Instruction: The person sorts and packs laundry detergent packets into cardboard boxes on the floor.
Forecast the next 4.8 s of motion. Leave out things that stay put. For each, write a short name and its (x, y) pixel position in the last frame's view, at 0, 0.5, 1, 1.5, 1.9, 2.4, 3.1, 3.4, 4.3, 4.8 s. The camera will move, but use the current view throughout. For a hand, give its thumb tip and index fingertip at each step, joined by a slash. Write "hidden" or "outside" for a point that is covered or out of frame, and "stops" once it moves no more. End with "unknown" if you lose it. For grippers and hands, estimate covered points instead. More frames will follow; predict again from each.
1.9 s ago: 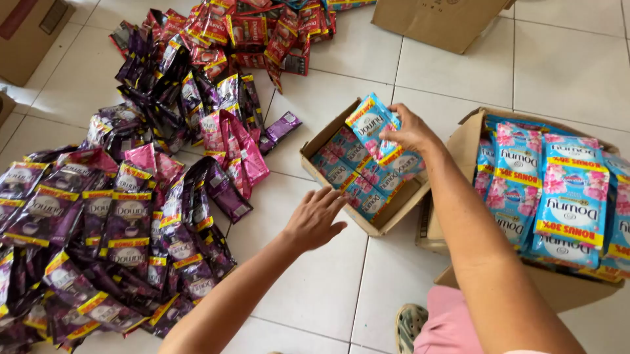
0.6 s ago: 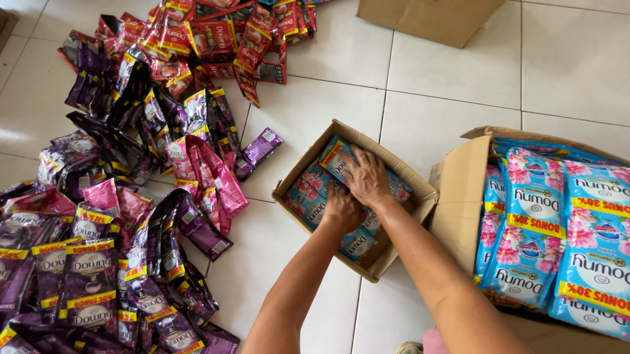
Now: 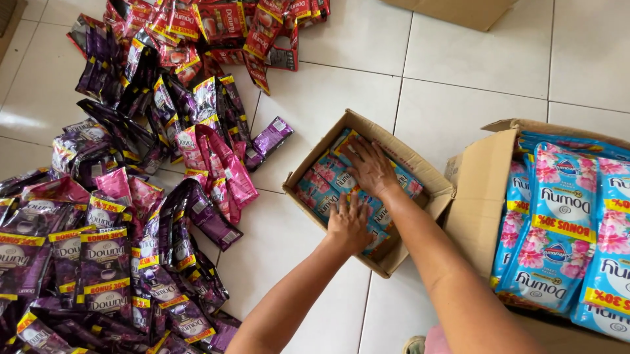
folded blue Downy sachet strip: (377, 167) (373, 151) stops
pink Downy sachet strip: (219, 171) (219, 171) (219, 171) (219, 171) (219, 171) (219, 171) (219, 171) (208, 157) (218, 154) (217, 158)
left hand: (374, 236)/(366, 202) (358, 242)/(357, 215) (294, 326)/(295, 304) (284, 323)/(287, 303) (291, 312)/(304, 292) (268, 316)/(281, 292) (240, 240)/(246, 227) (227, 247)/(225, 227) (235, 242)/(239, 241) (198, 238)/(195, 216)
right hand: (350, 166)/(344, 146) (318, 191)/(311, 167) (315, 206)/(296, 189) (304, 220)/(301, 200) (313, 254)/(311, 233) (281, 265)/(282, 251) (293, 222)/(292, 214) (230, 194)/(218, 166) (259, 227)/(238, 215) (244, 176)/(254, 164)

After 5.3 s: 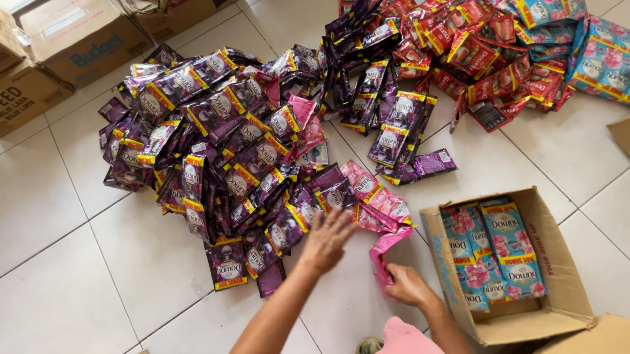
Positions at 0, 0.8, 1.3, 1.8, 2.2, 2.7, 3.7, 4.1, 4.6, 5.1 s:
pink Downy sachet strip: (385, 218) (401, 293) (383, 255) (377, 231) (374, 228) (338, 276) (380, 277) (409, 260) (349, 237) (363, 255)
left hand: (339, 249)/(360, 223) (405, 318)/(402, 309) (369, 239)/(380, 229) (365, 259)/(367, 254) (357, 265)/(353, 257) (354, 228)/(350, 220) (395, 291)/(381, 230) (380, 282)/(387, 273) (347, 230)/(348, 228) (362, 248)/(370, 248)
right hand: (386, 286)/(392, 280) (430, 285)/(414, 267) (404, 311)/(392, 281) (405, 235)/(395, 225) (405, 236)/(403, 225) (392, 313)/(378, 300) (464, 257)/(465, 239) (557, 206)/(558, 195) (385, 226)/(385, 216) (372, 314)/(365, 302)

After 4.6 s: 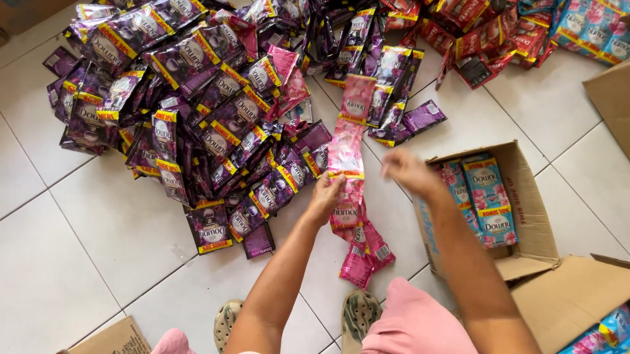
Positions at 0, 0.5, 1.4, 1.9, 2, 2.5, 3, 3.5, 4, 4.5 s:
pink Downy sachet strip: (348, 182) (363, 198) (377, 205) (363, 201) (366, 200) (382, 201) (418, 241) (378, 209) (352, 229) (345, 234)
left hand: (344, 176)/(345, 174) (362, 191)/(368, 192) (357, 244)/(357, 226) (344, 217)/(349, 216) (352, 217)/(353, 218) (382, 232)/(370, 228) (410, 271)/(402, 230) (323, 216)/(347, 241) (318, 280)/(317, 271) (325, 248)/(327, 228)
right hand: (383, 170)/(382, 160) (371, 253)/(364, 243) (397, 174)/(392, 169) (371, 223)/(358, 223) (374, 224)/(362, 222) (386, 232)/(405, 209) (387, 248)/(402, 218) (419, 168)/(424, 157) (392, 180)/(393, 169) (351, 229)/(360, 207)

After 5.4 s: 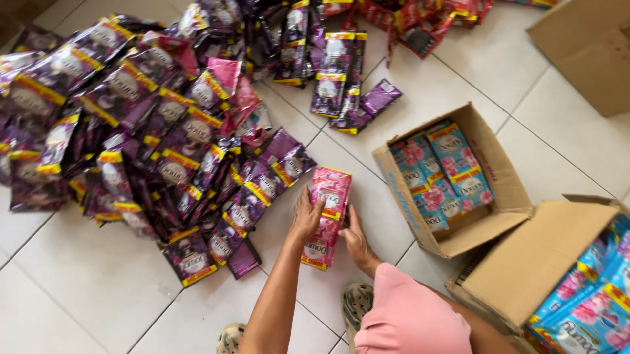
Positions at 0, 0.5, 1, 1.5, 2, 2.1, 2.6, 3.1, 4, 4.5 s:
pink Downy sachet strip: (326, 216) (333, 223) (339, 238) (405, 215) (439, 212) (429, 206) (414, 189) stops
pink Downy sachet strip: (234, 90) (234, 90) (234, 90) (234, 90) (234, 90) (234, 90) (234, 90) (234, 90) (234, 90) (235, 121)
left hand: (324, 198)/(303, 185) (332, 213)/(309, 203) (337, 229)/(327, 220) (398, 244)/(386, 210) (401, 251)/(397, 227) (402, 253)/(399, 229) (400, 256)/(399, 235) (370, 248)/(366, 227) (321, 249)/(322, 225) (312, 259)/(317, 227)
right hand: (343, 231)/(353, 201) (344, 215)/(346, 204) (349, 226)/(345, 225) (407, 212)/(410, 187) (432, 196)/(444, 180) (418, 193)/(434, 177) (406, 173)/(422, 162) (415, 160)/(414, 151) (247, 105)/(261, 91) (268, 144)/(267, 145)

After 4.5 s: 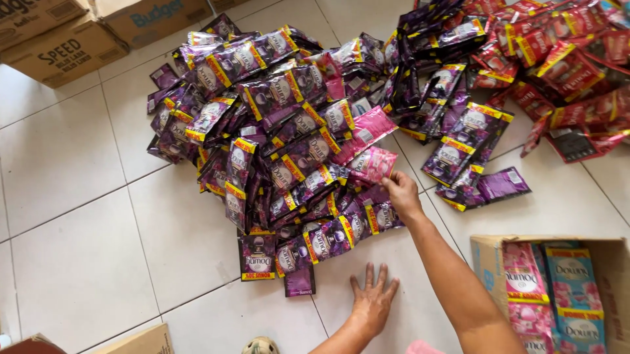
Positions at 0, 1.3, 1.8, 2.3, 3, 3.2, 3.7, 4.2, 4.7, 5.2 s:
pink Downy sachet strip: (367, 149) (411, 254) (414, 263) (428, 280) (414, 263) (418, 261) (449, 289) (437, 311) (420, 312) (417, 308)
left hand: (379, 309)/(396, 279) (409, 256)/(376, 228) (391, 259)/(384, 235) (424, 314)/(438, 281) (413, 270)/(402, 258) (400, 251)/(391, 250) (402, 249)/(406, 249) (415, 297)/(420, 291) (395, 314)/(399, 313) (390, 292)/(397, 282)

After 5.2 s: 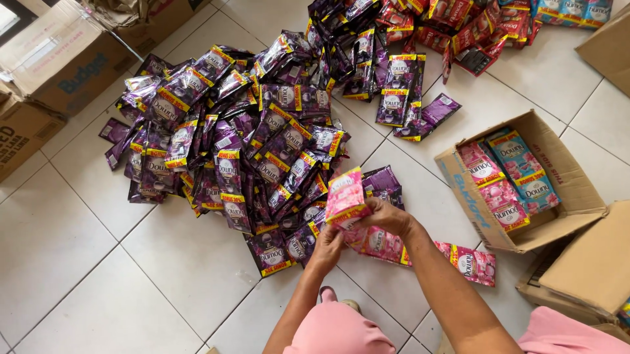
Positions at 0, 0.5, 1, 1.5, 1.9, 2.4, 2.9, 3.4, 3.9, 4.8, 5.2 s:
pink Downy sachet strip: (369, 231) (367, 235) (340, 237) (332, 234) (335, 233) (354, 246) (339, 238) (342, 236) (368, 238) (380, 241) (362, 229)
left hand: (347, 231)/(350, 222) (323, 231)/(338, 217) (296, 214)/(293, 202) (256, 207)/(250, 204) (289, 215)/(282, 205) (362, 263)/(366, 238) (313, 239)/(290, 214) (290, 221)/(294, 214) (322, 220)/(303, 213) (311, 223)/(306, 218) (337, 227)/(328, 219)
right hand: (358, 223)/(347, 209) (355, 219)/(345, 213) (313, 218)/(311, 211) (331, 233)/(329, 222) (318, 213)/(321, 217) (323, 212)/(317, 212) (316, 209)/(310, 211) (329, 209)/(330, 197) (367, 242)/(385, 218) (452, 255)/(457, 256) (377, 222)/(377, 218)

